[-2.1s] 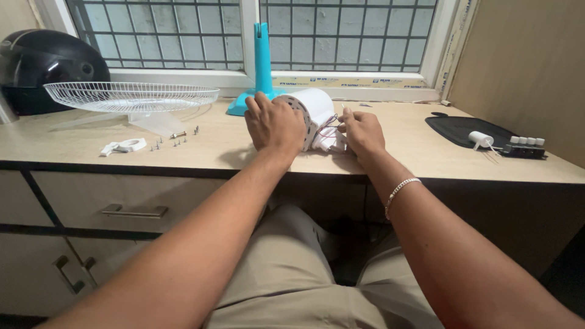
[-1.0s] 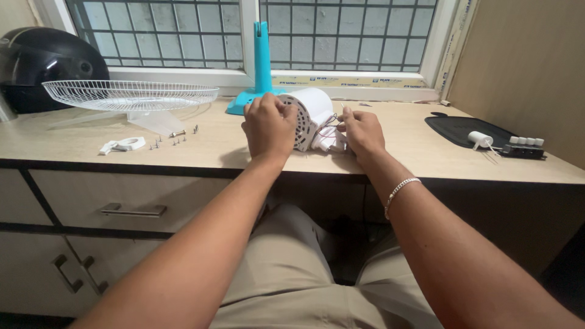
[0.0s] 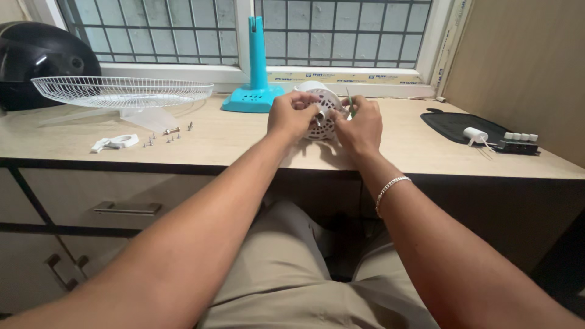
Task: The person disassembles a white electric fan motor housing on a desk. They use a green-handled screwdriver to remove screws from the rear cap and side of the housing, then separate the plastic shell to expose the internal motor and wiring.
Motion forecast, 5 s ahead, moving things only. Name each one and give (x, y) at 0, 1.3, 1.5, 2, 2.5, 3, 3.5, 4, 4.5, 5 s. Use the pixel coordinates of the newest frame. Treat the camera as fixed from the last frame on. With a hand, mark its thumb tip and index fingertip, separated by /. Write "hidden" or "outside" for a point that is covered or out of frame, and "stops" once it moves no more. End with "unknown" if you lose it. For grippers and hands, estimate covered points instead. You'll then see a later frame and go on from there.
green-handled screwdriver: (351, 103) (254, 116) (254, 115) (254, 115) (256, 116) (288, 110) (345, 114) (335, 119) (336, 95) (331, 19)
small metal screw: (319, 108) (174, 110) (184, 118) hidden hidden hidden hidden hidden hidden hidden
left hand: (319, 107)/(319, 102) (175, 113)/(173, 110) (181, 121)/(181, 117) (177, 117)/(178, 117) (238, 90)/(234, 99) (287, 102)/(288, 122) (315, 121)/(305, 134) (319, 148)/(308, 128) (304, 148)/(287, 91) (330, 127)/(284, 84)
right hand: (330, 112)/(343, 109) (248, 120)/(253, 128) (246, 119)/(253, 128) (246, 119)/(251, 127) (248, 115)/(251, 133) (288, 112)/(285, 136) (336, 113)/(336, 128) (317, 118)/(326, 125) (326, 99)/(328, 99) (328, 27)/(332, 33)

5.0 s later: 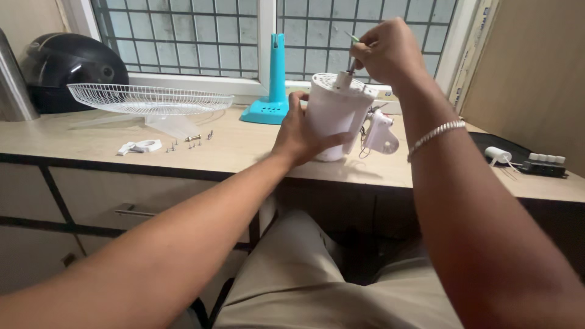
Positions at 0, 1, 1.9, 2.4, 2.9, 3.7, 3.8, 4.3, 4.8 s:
white fan motor housing: (336, 117) (319, 116) (318, 115) (319, 115) (321, 115) (318, 115) (318, 114) (320, 115) (322, 114)
green-handled screwdriver: (355, 39) (366, 127) (353, 111) (355, 105) (356, 95) (352, 105) stops
left hand: (349, 139)/(307, 97) (337, 125)/(311, 104) (341, 128)/(320, 105) (342, 130)/(313, 103) (342, 127)/(303, 99) (338, 125)/(319, 103) (339, 124)/(319, 101) (341, 130)/(323, 108) (340, 128)/(308, 101)
right hand: (351, 46)/(355, 52) (370, 121)/(357, 120) (353, 115)/(351, 122) (357, 112)/(358, 115) (357, 94)/(359, 99) (352, 111)/(357, 124) (349, 116)/(352, 123) (350, 120)/(356, 121) (351, 119)/(357, 119)

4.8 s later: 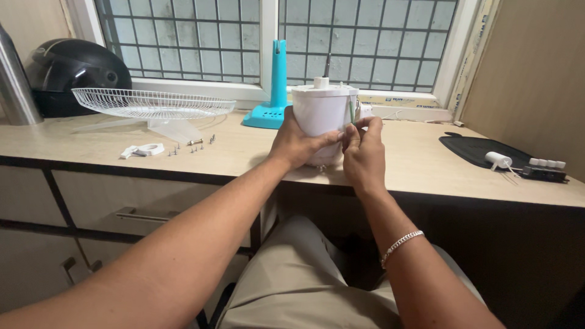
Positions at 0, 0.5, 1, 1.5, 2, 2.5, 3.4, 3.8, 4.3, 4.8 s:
green-handled screwdriver: (353, 114) (355, 113) (355, 103) (361, 117) (357, 118) (347, 116) (367, 111) (370, 111) (364, 120) (348, 126)
left hand: (341, 135)/(308, 108) (341, 136)/(319, 112) (342, 135)/(312, 110) (334, 130)/(297, 107) (334, 133)/(303, 103) (335, 133)/(298, 105) (339, 140)/(308, 105) (343, 141)/(306, 102) (338, 133)/(323, 111) (339, 130)/(302, 109)
right hand: (351, 126)/(356, 127) (355, 125)/(357, 124) (354, 111)/(355, 114) (359, 126)/(356, 129) (353, 126)/(347, 133) (350, 130)/(342, 134) (369, 120)/(359, 127) (371, 119)/(363, 126) (355, 122)/(353, 131) (340, 140)/(341, 140)

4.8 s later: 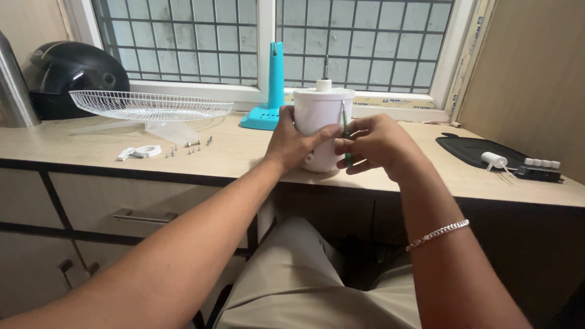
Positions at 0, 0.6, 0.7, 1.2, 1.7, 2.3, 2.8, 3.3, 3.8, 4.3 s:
green-handled screwdriver: (346, 126) (349, 120) (350, 120) (344, 113) (345, 119) (326, 133) (357, 111) (351, 117) (349, 114) (354, 110)
left hand: (337, 130)/(300, 110) (339, 133)/(311, 111) (340, 133)/(309, 110) (338, 131)/(312, 113) (342, 132)/(321, 118) (341, 133)/(314, 113) (330, 125)/(298, 111) (329, 128)/(300, 109) stops
right hand: (337, 141)/(339, 141) (346, 135)/(353, 126) (347, 136)/(355, 128) (340, 122)/(344, 113) (340, 129)/(347, 128) (335, 130)/(335, 131) (350, 114)/(356, 114) (346, 124)/(346, 136) (343, 119)/(348, 128) (349, 117)/(358, 125)

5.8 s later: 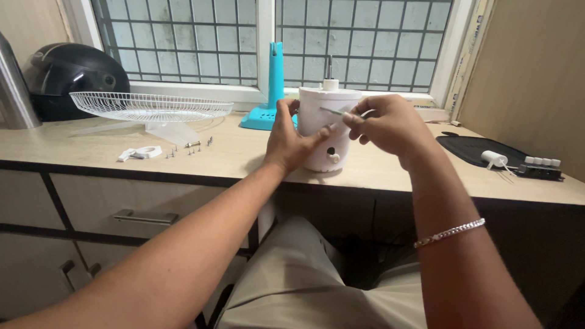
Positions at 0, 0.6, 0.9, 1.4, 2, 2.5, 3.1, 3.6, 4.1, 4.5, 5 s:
green-handled screwdriver: (344, 114) (352, 118) (351, 119) (353, 120) (352, 110) (362, 103) (373, 98) (359, 109) (355, 103) (356, 103) (355, 109)
left hand: (331, 129)/(296, 101) (335, 130)/(284, 96) (339, 138)/(285, 99) (340, 139)/(288, 100) (339, 142)/(286, 97) (341, 144)/(288, 96) (335, 125)/(293, 99) (294, 104)/(279, 114) (267, 105)/(281, 131) (278, 120)/(289, 121) (316, 163)/(310, 130)
right hand: (344, 116)/(350, 121) (351, 128)/(355, 134) (350, 129)/(353, 139) (349, 128)/(349, 141) (346, 118)/(345, 133) (360, 109)/(369, 122) (373, 109)/(382, 110) (356, 116)/(358, 122) (351, 111)/(347, 119) (354, 111)/(346, 119) (350, 116)/(342, 122)

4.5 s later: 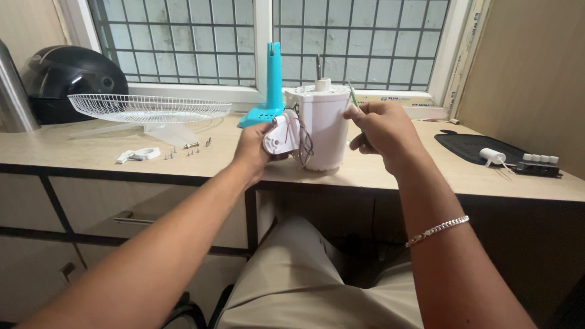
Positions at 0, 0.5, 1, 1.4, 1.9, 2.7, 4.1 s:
green-handled screwdriver: (355, 101) (353, 106) (348, 124) (340, 121) (353, 115) (354, 115) (338, 116)
left hand: (276, 119)/(288, 120) (315, 162)/(309, 128) (319, 159)/(303, 122) (318, 158)/(300, 119) (319, 156)/(305, 119) (318, 156)/(302, 119) (319, 154)/(308, 122)
right hand: (353, 109)/(345, 117) (348, 114)/(341, 120) (347, 131)/(350, 132) (341, 129)/(340, 131) (346, 126)/(346, 130) (346, 127)/(345, 132) (336, 126)/(337, 128)

